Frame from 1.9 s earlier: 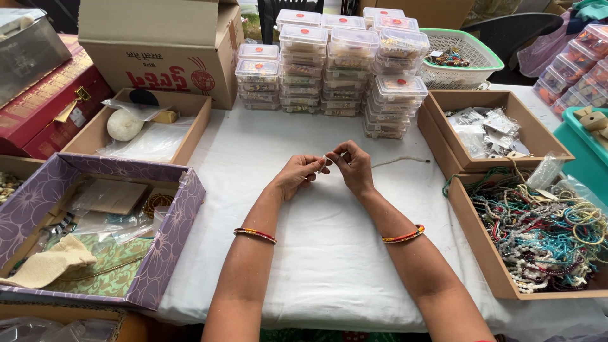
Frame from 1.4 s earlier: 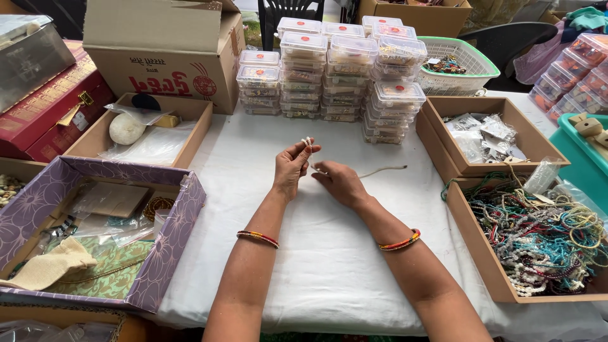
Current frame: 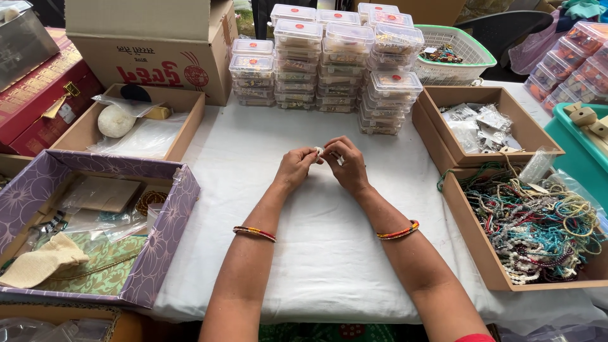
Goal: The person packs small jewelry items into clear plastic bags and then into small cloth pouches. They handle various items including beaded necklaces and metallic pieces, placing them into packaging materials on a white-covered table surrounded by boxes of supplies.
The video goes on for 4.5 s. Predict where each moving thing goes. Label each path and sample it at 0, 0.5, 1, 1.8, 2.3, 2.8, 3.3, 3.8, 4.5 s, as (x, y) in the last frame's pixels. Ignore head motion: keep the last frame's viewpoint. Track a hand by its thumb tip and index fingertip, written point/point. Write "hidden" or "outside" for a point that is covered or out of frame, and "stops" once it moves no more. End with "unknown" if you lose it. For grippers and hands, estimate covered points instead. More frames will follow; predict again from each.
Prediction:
white beaded necklace: (321, 152) (323, 150) (302, 139) (315, 155) (317, 157) (316, 156) (325, 157) (318, 152) (315, 161)
left hand: (315, 152)/(321, 153) (316, 148)/(324, 154) (302, 136)/(308, 137) (308, 153)/(316, 163) (316, 159)/(319, 162) (310, 156)/(310, 153) (316, 156)/(323, 142) (317, 154)/(319, 151) (315, 162)/(320, 165)
right hand: (321, 155)/(323, 153) (330, 148)/(331, 145) (312, 174)/(309, 167) (320, 156)/(318, 151) (323, 155)/(321, 152) (323, 157)/(319, 152) (331, 149)/(328, 150) (321, 159)/(320, 154) (320, 164)/(313, 151)

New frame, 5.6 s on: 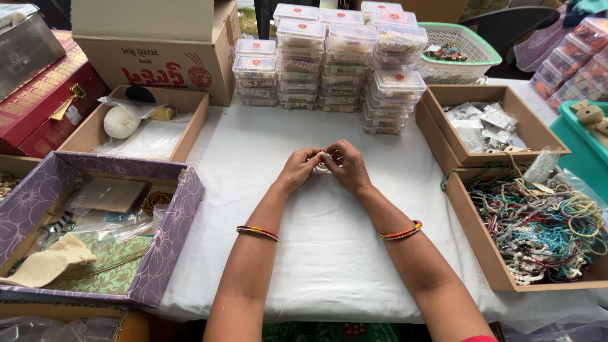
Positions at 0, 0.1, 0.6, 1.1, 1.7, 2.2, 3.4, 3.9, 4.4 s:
white beaded necklace: (323, 163) (323, 163) (323, 164) (319, 170) (320, 171) (320, 174) (325, 160) (318, 166) (306, 171)
left hand: (321, 154)/(326, 153) (321, 154)/(326, 152) (319, 154)/(313, 150) (251, 112)/(244, 114) (158, 141)/(154, 137) (160, 146)/(158, 146) (304, 162)/(304, 162) (301, 161)/(308, 156) (308, 174)/(312, 159)
right hand: (322, 157)/(327, 153) (322, 156)/(327, 151) (322, 158)/(317, 149) (320, 165)/(316, 157) (323, 166)/(318, 158) (323, 169)/(317, 160) (330, 155)/(326, 147) (321, 165)/(317, 156) (310, 168)/(305, 161)

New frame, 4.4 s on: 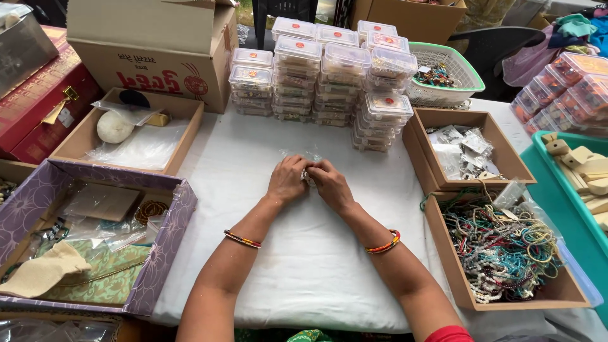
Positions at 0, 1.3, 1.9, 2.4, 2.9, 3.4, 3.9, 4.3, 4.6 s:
white beaded necklace: (306, 177) (310, 174) hidden hidden hidden hidden hidden (322, 179) (325, 188)
clear plastic zip bag: (302, 160) (300, 160) (300, 160) (303, 155) (302, 159) (315, 167) (322, 166) (323, 172) (325, 175)
left hand: (307, 180)/(312, 166) (305, 180)/(312, 164) (305, 176)/(313, 164) (302, 175)/(313, 162) (302, 173)/(314, 162) (315, 176)/(316, 169) (318, 165)/(312, 162) (319, 166)/(306, 164) (316, 160)/(311, 148)
right hand: (310, 175)/(306, 168) (315, 172)/(315, 169) (313, 180)/(312, 173) (315, 178)/(314, 170) (311, 182)/(311, 173) (322, 175)/(321, 171) (323, 168)/(329, 166) (330, 170)/(335, 167) (335, 163)/(339, 148)

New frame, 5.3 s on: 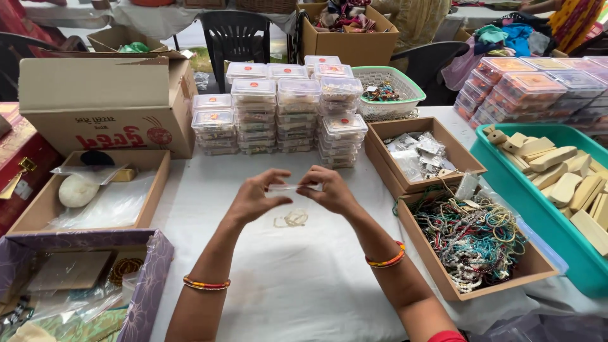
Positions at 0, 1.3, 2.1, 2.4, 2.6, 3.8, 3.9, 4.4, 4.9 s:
white beaded necklace: (293, 219) (287, 206) (286, 208) (289, 212) (293, 215) (301, 215) stops
beige cloth pouch: (33, 337) (33, 337) (33, 337) (33, 337) (33, 337) outside (38, 319) stops
small plastic bag with coiled beads: hidden hidden hidden hidden hidden (139, 284) (139, 284) (78, 261) (73, 285)
left hand: (288, 193)/(289, 174) (274, 186)/(270, 190) (279, 192)/(273, 186) (284, 197)/(279, 192) (291, 199)/(291, 189) (102, 305)/(84, 272) (138, 307)/(137, 257) (73, 288)/(65, 237) (39, 303)/(47, 281)
right hand: (297, 192)/(300, 188) (294, 194)/(296, 183) (294, 198)/(298, 196) (292, 196)/(295, 187) (289, 205)/(287, 192) (296, 202)/(299, 200) stops

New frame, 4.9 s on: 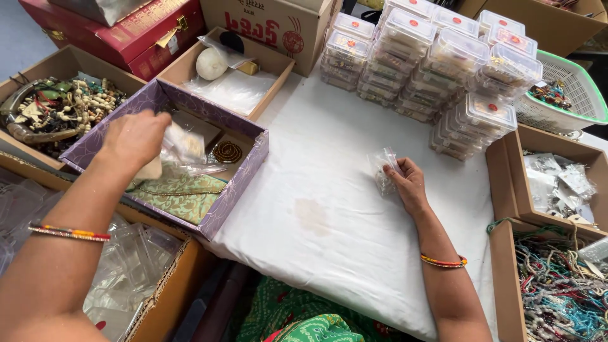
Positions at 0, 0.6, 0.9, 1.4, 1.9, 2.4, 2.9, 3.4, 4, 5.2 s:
white beaded necklace: (384, 180) (384, 177) (386, 182) (393, 188) (397, 191) (399, 186) (400, 185) (397, 184) (398, 176) (387, 179)
clear plastic zip bag: (384, 172) (385, 171) (388, 177) (395, 182) (399, 186) (401, 181) (402, 180) (398, 179) (399, 171) (388, 173)
small plastic bag with coiled beads: (184, 144) (231, 154) (231, 154) (231, 154) (231, 154) (231, 154) (231, 154) (231, 154) (231, 154) hidden
metal tin with hinged lid: (100, 8) (100, 8) outside outside outside outside outside outside (132, 2) (132, 2)
bunch of beige cloth pouches: hidden hidden hidden outside outside outside outside outside outside (209, 176)
left hand: (159, 146)/(168, 133) (127, 14)/outside (118, 8)/outside outside outside outside outside outside (160, 22)/outside (196, 127)/(211, 123)
right hand: (386, 166)/(388, 166) (388, 167)/(390, 168) (391, 174)/(392, 173) (399, 180)/(399, 178) (406, 182)/(405, 180) (407, 177)/(406, 175) (409, 177)/(408, 176) (402, 176)/(403, 174) (401, 168)/(402, 166) (389, 168)/(392, 169)

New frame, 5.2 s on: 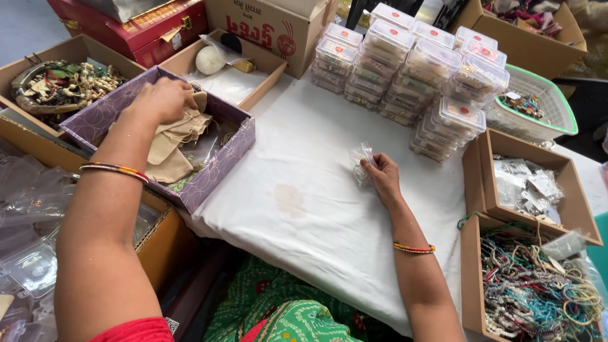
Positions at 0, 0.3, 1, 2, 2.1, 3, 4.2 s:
white beaded necklace: (360, 171) (360, 171) (377, 175) hidden hidden (384, 160) (367, 164)
clear plastic zip bag: (361, 164) (361, 165) (381, 169) (389, 156) (392, 154) (387, 152) (371, 158)
bunch of beige cloth pouches: (176, 138) (180, 123) stops
beige drawstring cloth pouch: hidden (184, 48) (373, 135) (369, 161) (370, 158) (359, 144) (353, 132)
beige drawstring cloth pouch: hidden (178, 86) (322, 181) (132, 76) (129, 140) stops
left hand: (178, 107)/(193, 105) (173, 52)/(176, 51) (366, 131)/(374, 91) (175, 108)/(171, 102) (230, 119)/(211, 107) (360, 134)/(357, 118) (369, 153)/(371, 150)
right hand: (362, 160)/(365, 161) (362, 161)/(365, 162) (379, 157)/(384, 159) (377, 162)/(388, 162) (378, 159)/(388, 160) (399, 148)/(398, 147) (379, 157)/(381, 155)

